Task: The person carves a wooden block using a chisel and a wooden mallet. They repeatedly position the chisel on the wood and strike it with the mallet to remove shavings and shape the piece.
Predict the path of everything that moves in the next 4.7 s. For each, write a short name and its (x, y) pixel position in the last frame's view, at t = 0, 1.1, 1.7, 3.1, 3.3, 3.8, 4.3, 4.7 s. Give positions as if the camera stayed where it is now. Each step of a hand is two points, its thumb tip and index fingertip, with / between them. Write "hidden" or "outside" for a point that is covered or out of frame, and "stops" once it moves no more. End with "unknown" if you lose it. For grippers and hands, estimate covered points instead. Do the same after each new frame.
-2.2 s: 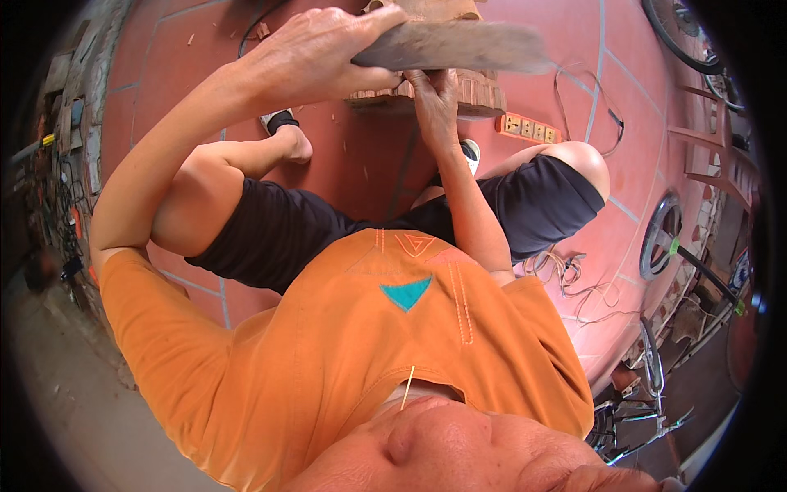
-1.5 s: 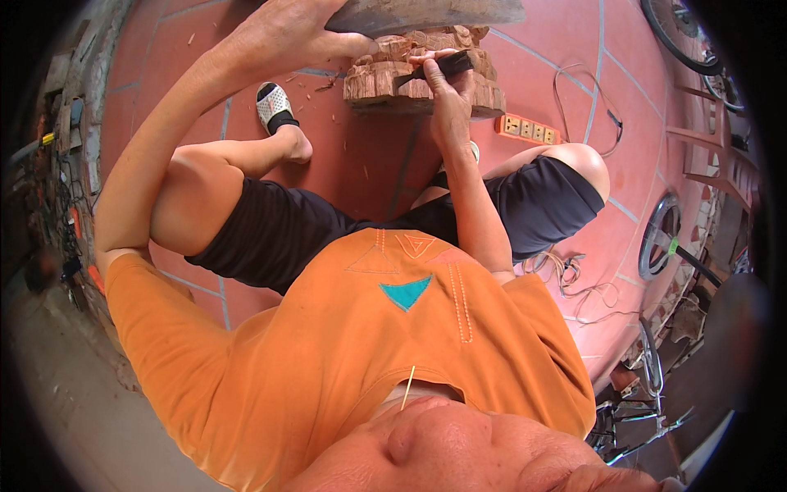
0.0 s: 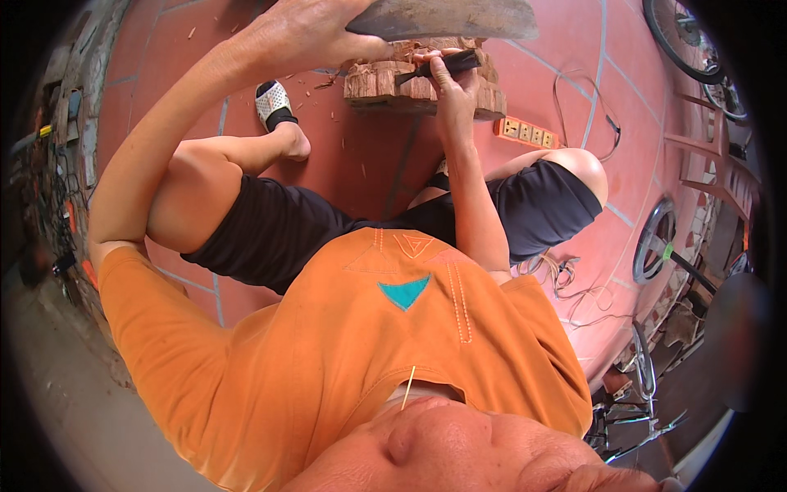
long wooden mallet: (391, 18) (400, 50) (393, 21) (364, 12) (367, 16) (216, 108) (264, 117) (316, 108)
dark-handled chisel: (440, 66) hidden (432, 61) (438, 61) (432, 60) (377, 46) (364, 53) (361, 59)
left hand: (378, 48)/(375, 7) (396, 75)/(382, 34) (391, 52)/(378, 8) (358, 41)/(340, 2) (363, 46)/(346, 4) (321, 14)/outside (275, 108)/(279, 77) (332, 119)/(322, 116)
right hand: (434, 57)/(441, 53) (414, 56)/(425, 45) (420, 53)/(429, 46) (427, 56)/(437, 48) (412, 57)/(424, 49) (360, 67)/(372, 29) (366, 75)/(358, 40) (359, 82)/(346, 44)

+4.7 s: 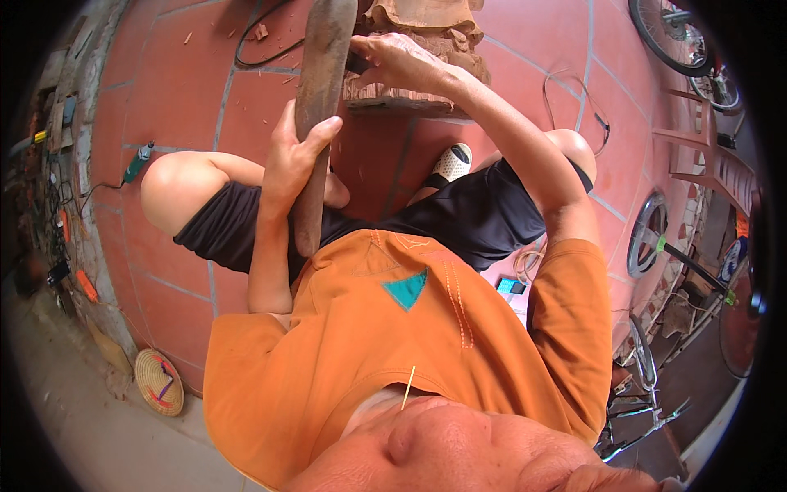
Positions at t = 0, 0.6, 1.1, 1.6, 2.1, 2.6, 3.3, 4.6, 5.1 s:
long wooden mallet: (318, 105) (288, 120) (284, 120) (269, 106) (259, 102) (260, 108) (287, 116) (308, 109) (304, 115)
dark-handled chisel: (359, 60) (358, 41) (350, 38) (351, 43) (352, 49) (346, 53) (392, 29) (361, 57) (351, 60)
left hand: (334, 115)/(324, 113) (291, 99)/(301, 92) (288, 102)/(293, 93) (276, 100)/(277, 86) (272, 100)/(267, 79) (282, 98)/(280, 87) (297, 103)/(295, 111) (323, 116)/(318, 114) (322, 108)/(316, 111)
right hand: (357, 82)/(345, 45) (353, 61)/(354, 35) (349, 58)/(344, 28) (351, 65)/(345, 34) (350, 72)/(344, 37) (350, 76)/(344, 44) (380, 42)/(380, 13) (364, 80)/(353, 44) (355, 80)/(346, 52)

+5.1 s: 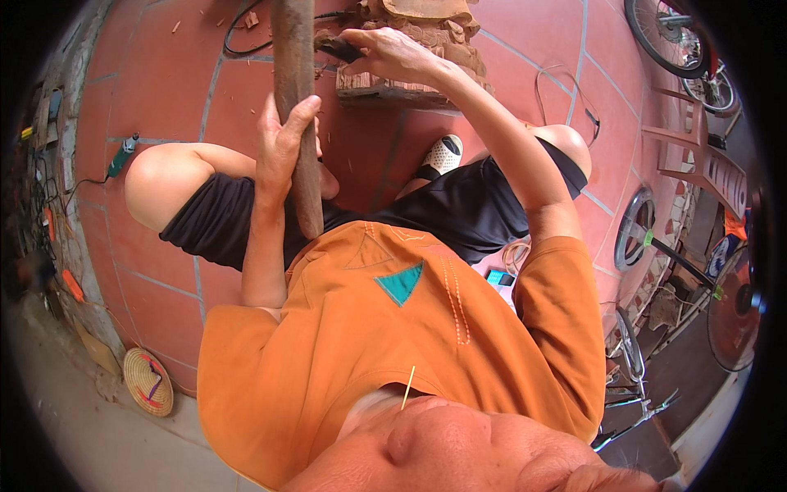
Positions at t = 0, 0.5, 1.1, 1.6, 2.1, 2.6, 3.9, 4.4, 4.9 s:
long wooden mallet: (296, 105) (279, 111) (293, 105) (306, 89) (347, 37) (355, 39) (399, 16) (435, 36) (445, 48)
dark-handled chisel: (344, 50) (341, 31) (414, 32) (425, 53) (422, 46) (423, 45) (432, 73) (429, 70) (427, 68)
left hand: (316, 97)/(308, 101) (289, 95)/(286, 101) (311, 94)/(306, 98) (324, 97)/(313, 95) (371, 81)/(337, 21) (378, 58)/(357, 19) (402, 47)/outside (431, 77)/(454, 15) (429, 80)/(424, 32)
right hand: (348, 70)/(339, 43) (337, 49)/(337, 28) (391, 43)/(396, 27) (396, 55)/(405, 48) (397, 55)/(402, 46) (397, 53)/(404, 37) (408, 74)/(418, 64) (406, 74)/(415, 65) (413, 69)/(417, 60)

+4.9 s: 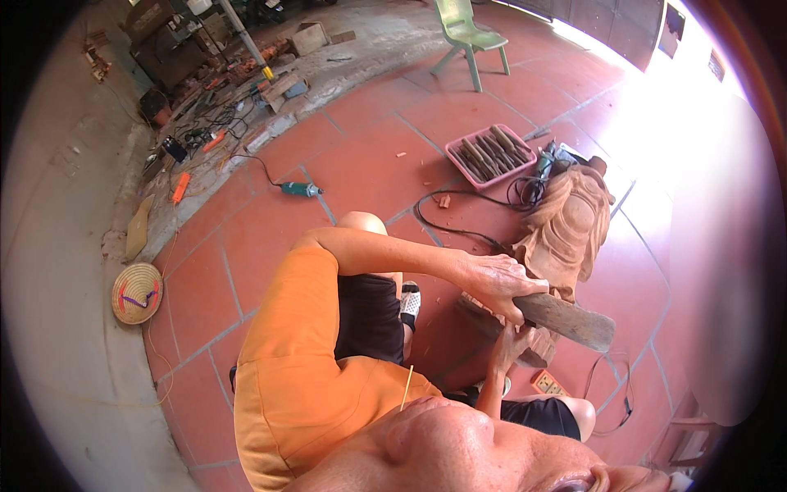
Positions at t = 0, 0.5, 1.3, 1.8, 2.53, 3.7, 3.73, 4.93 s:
long wooden mallet: (536, 307) (548, 301) (521, 275) (526, 255) (523, 252) (543, 287) (544, 287) (530, 294)
left hand: (516, 322)/(532, 292) (528, 317)/(549, 282) (503, 283)/(521, 263) (510, 271)/(528, 243) (509, 272)/(522, 241) (531, 310)/(563, 273) (531, 310)/(563, 273) (511, 302)/(543, 280)

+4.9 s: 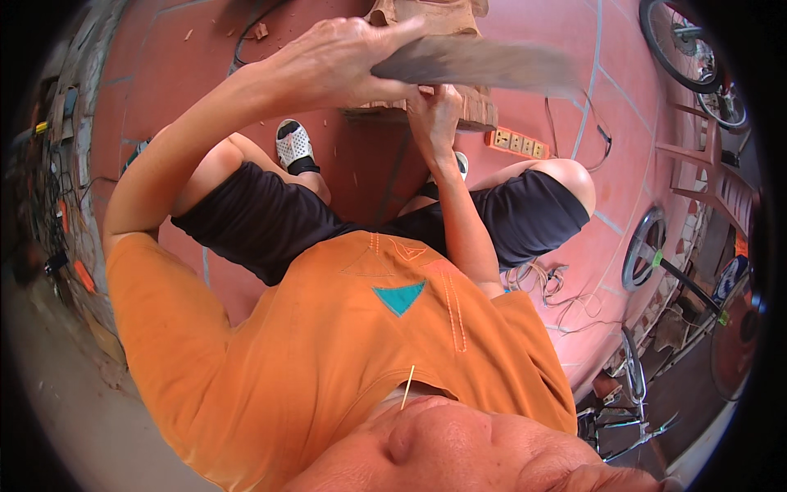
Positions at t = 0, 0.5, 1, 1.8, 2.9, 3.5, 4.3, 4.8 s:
long wooden mallet: (416, 60) (392, 48) (392, 31) (395, 54) (397, 68) (387, 46) (409, 60) (394, 45)
dark-handled chisel: hidden (424, 75) (431, 77) (416, 81) (427, 94) (438, 88) (438, 91) (441, 94)
left hand: (395, 85)/(424, 32) (370, 67)/(389, 26) (380, 62)/(377, 15) (380, 71)/(396, 27) (379, 92)/(399, 41) (366, 74)/(374, 30) (399, 94)/(419, 37) (375, 76)/(373, 29)
right hand: (401, 76)/(415, 71) (409, 72)/(418, 69) (418, 71)/(422, 70) (411, 69)/(420, 67) (405, 83)/(414, 77) (433, 81)/(429, 79) (412, 90)/(421, 83) (432, 87)/(430, 83)

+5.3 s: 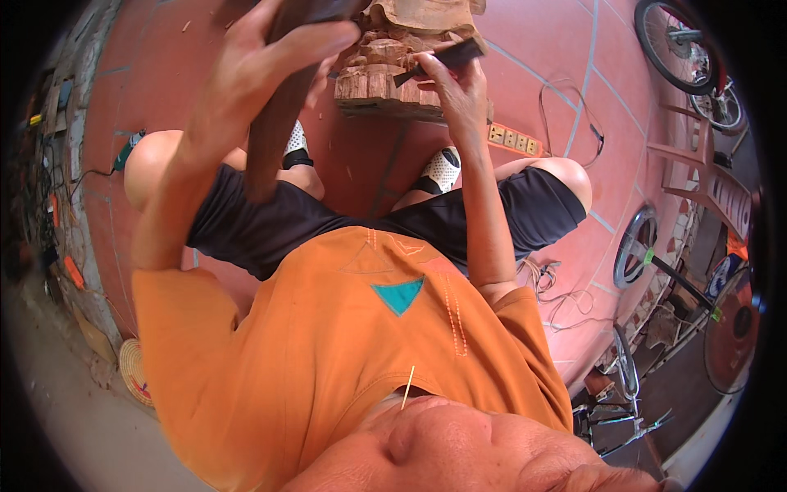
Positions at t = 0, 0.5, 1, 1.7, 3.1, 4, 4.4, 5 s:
long wooden mallet: (295, 68) (287, 108) (296, 109) (246, 108) (280, 117) (287, 114) stops
dark-handled chisel: (443, 60) (387, 46) (348, 51) (348, 56) (364, 51) (406, 27) (368, 41) (355, 49)
left hand: (344, 37)/(342, 0) (316, 132)/(304, 113) (323, 133)/(310, 117) (273, 121)/(254, 91) (303, 120)/(292, 116) (311, 121)/(300, 116) stops
right hand: (426, 56)/(432, 50) (375, 68)/(387, 35) (345, 74)/(345, 36) (349, 76)/(340, 39) (361, 68)/(357, 36) (375, 14)/(381, 9) (355, 54)/(347, 25) (343, 70)/(340, 41)

